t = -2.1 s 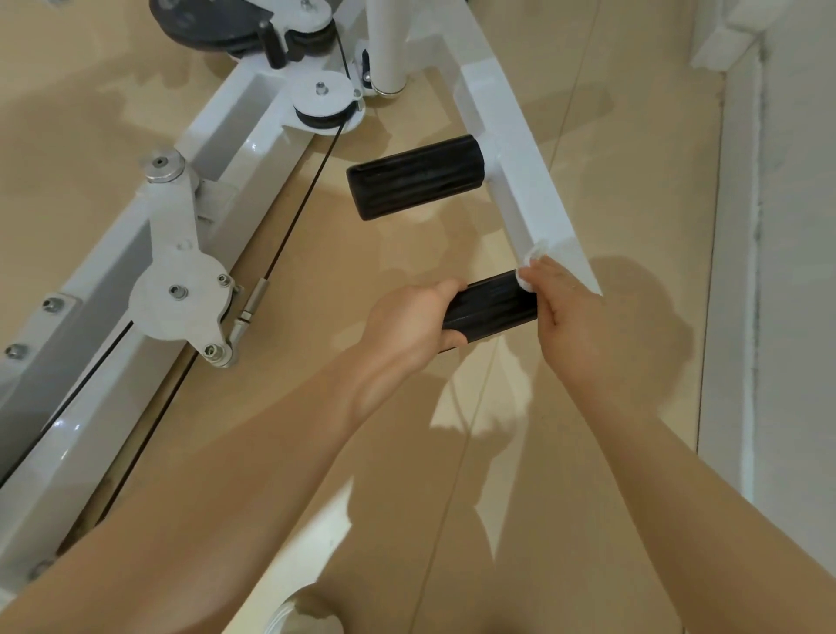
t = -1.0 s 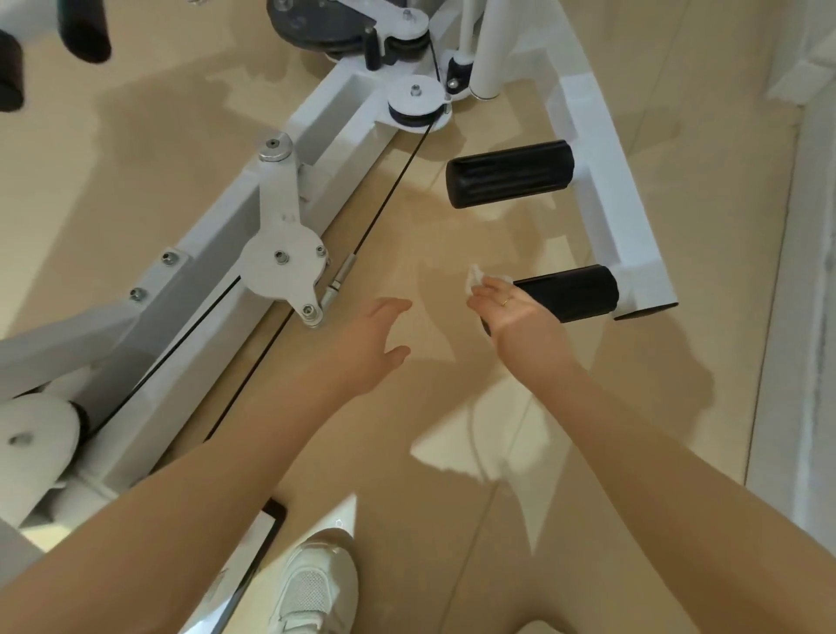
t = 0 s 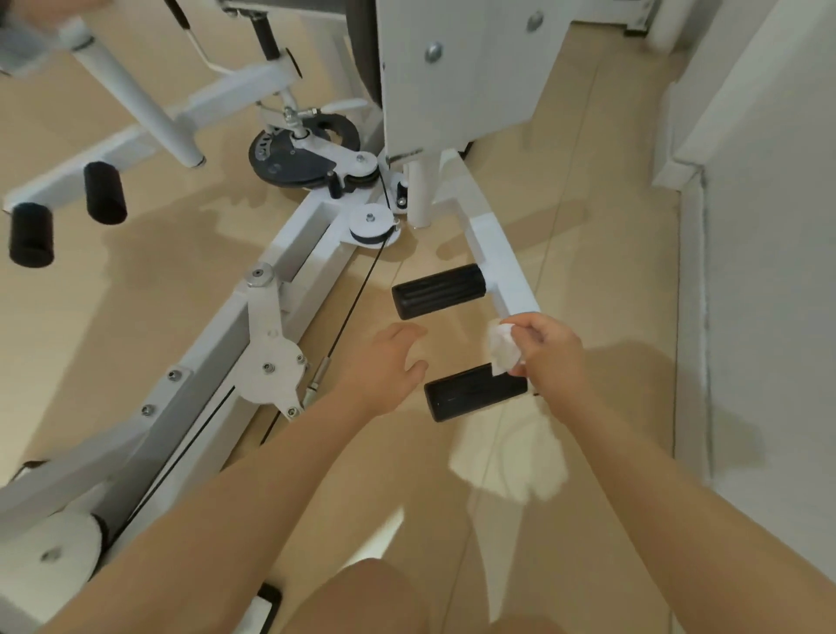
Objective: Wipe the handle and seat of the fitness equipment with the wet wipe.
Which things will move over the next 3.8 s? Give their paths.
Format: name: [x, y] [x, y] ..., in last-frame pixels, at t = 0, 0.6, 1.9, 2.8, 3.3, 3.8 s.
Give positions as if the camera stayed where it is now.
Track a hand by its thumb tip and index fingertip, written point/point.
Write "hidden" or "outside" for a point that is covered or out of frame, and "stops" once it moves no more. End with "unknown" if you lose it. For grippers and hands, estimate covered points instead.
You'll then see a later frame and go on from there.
white wet wipe: [504, 348] [534, 341] hidden hidden outside outside
left hand: [425, 358]/[424, 322] [452, 325]/[450, 278] unknown
right hand: [521, 329]/[499, 326] [563, 310]/[540, 317] unknown

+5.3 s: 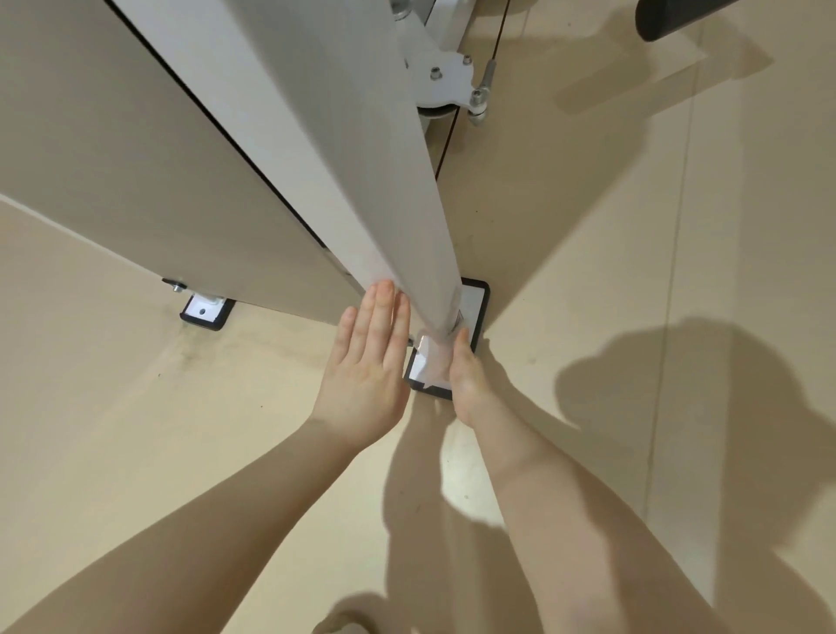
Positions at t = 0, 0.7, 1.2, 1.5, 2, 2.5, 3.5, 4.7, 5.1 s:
white wet wipe: [434, 359] [427, 286] hidden hidden hidden hidden hidden hidden hidden
left hand: [383, 359]/[400, 287] [338, 365]/[372, 287] unknown
right hand: [456, 322]/[441, 335] [435, 235]/[402, 246] unknown

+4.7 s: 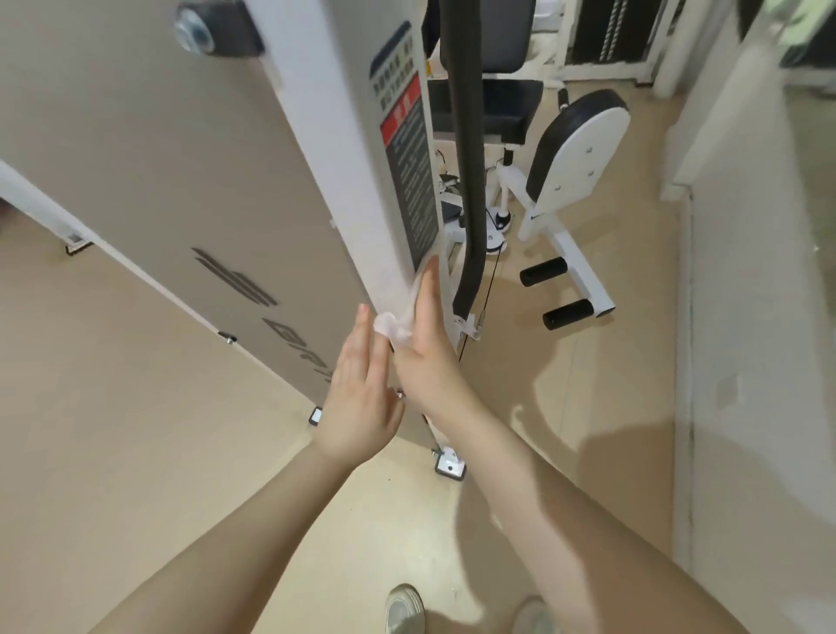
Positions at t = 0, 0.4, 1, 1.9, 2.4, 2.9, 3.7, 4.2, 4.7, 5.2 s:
white wet wipe: [398, 320] [368, 126] outside hidden hidden hidden outside outside outside outside
left hand: [390, 378]/[381, 321] [335, 306]/[322, 198] [284, 226]/[294, 91] unknown
right hand: [382, 324]/[419, 253] [308, 187]/[395, 49] [269, 85]/outside unknown

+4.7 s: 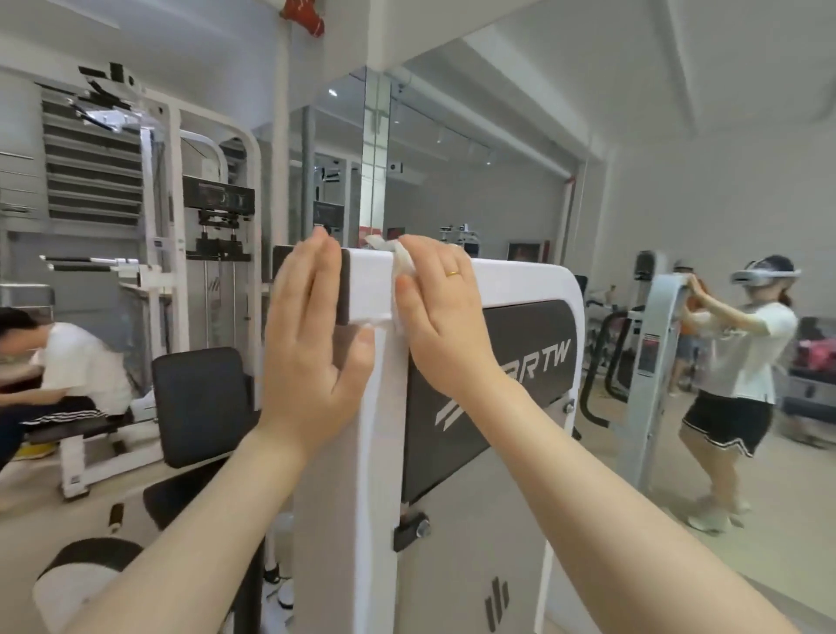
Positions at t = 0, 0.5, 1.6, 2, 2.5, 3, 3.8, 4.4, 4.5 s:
white wet wipe: [396, 254] [287, 247] [331, 539] [315, 429] [330, 455] [291, 584] [302, 520] [303, 475] [307, 503]
left hand: [362, 312]/[325, 233] [294, 341]/[297, 272] [276, 526]/[293, 443] [270, 548]/[303, 491] [258, 598]/[299, 533] [247, 583]/[293, 509] [261, 519]/[280, 451] [263, 621]/[302, 546] [250, 632]/[301, 572]
right hand: [408, 264]/[387, 238] [298, 255]/[299, 236] [369, 609]/[340, 549] [337, 508]/[326, 446] [344, 514]/[328, 465] outside/[333, 589] [318, 584]/[305, 530] [304, 569]/[311, 494] [299, 600]/[299, 520]

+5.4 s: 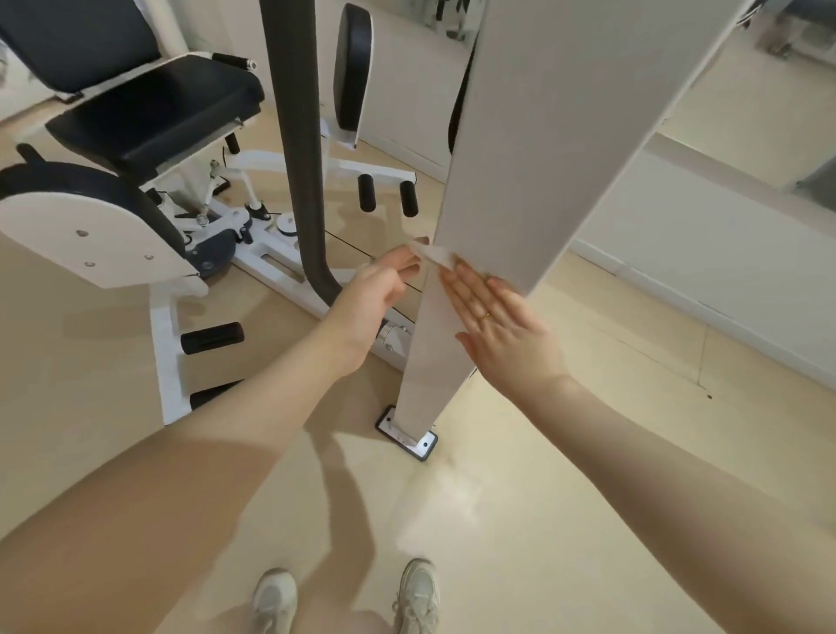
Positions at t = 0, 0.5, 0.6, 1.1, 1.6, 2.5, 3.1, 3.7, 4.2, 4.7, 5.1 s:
white wet wipe: [439, 256] [459, 314] [461, 291] [419, 357] [408, 310] [419, 332] [399, 430] [399, 433] [420, 380] [437, 408] [450, 371]
left hand: [402, 292]/[435, 250] [389, 369]/[415, 322] [398, 370]/[423, 319] [390, 366]/[414, 332] [374, 353]/[397, 324] [375, 378]/[392, 345] [385, 419]/[400, 398] [396, 434]/[402, 442] [388, 390]/[399, 358] [393, 396]/[409, 364] [395, 382]/[408, 364]
right hand: [457, 325]/[445, 269] [466, 366]/[464, 324] [462, 352]/[466, 306] [438, 398]/[424, 369] [408, 350]/[410, 317] [438, 367]/[427, 341] [408, 433]/[395, 424] [395, 434]/[398, 430] [431, 383]/[421, 368] [436, 422]/[417, 400] [414, 378]/[414, 355]

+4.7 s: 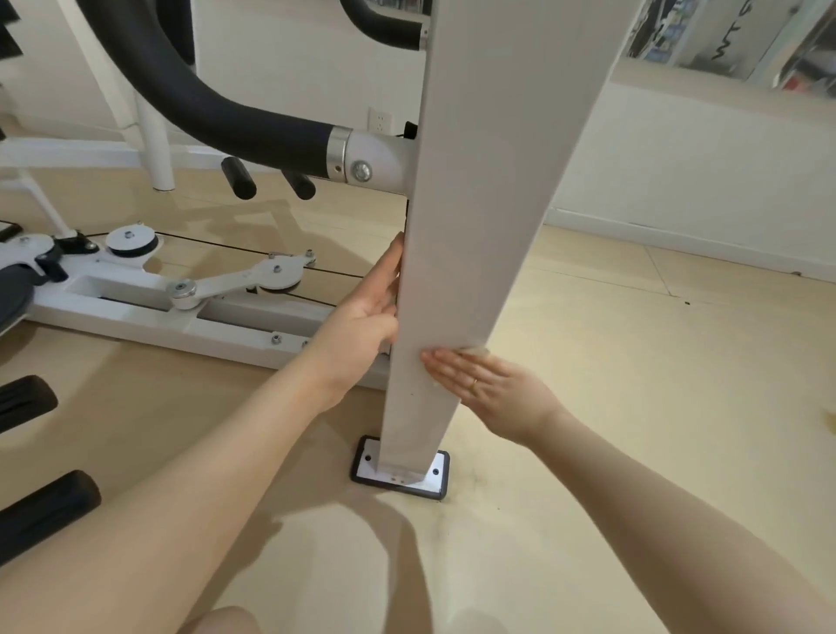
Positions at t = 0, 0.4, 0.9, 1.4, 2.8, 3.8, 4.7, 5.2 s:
white wet wipe: [468, 352] [513, 177] [500, 196] [455, 350] [421, 426] [380, 471] [376, 481] [375, 482]
left hand: [393, 329]/[410, 233] [392, 281]/[408, 230] [342, 272]/[406, 275] [342, 284]/[401, 284] [373, 390]/[392, 371] [373, 484]/[372, 461] [353, 513]/[368, 471] [355, 513]/[374, 477]
right hand: [474, 380]/[428, 352] [430, 256]/[425, 170] [433, 273]/[417, 198] [446, 401]/[414, 351] [423, 476]/[396, 454] [394, 475]/[388, 471] [398, 494]/[385, 477] [399, 498]/[387, 484]

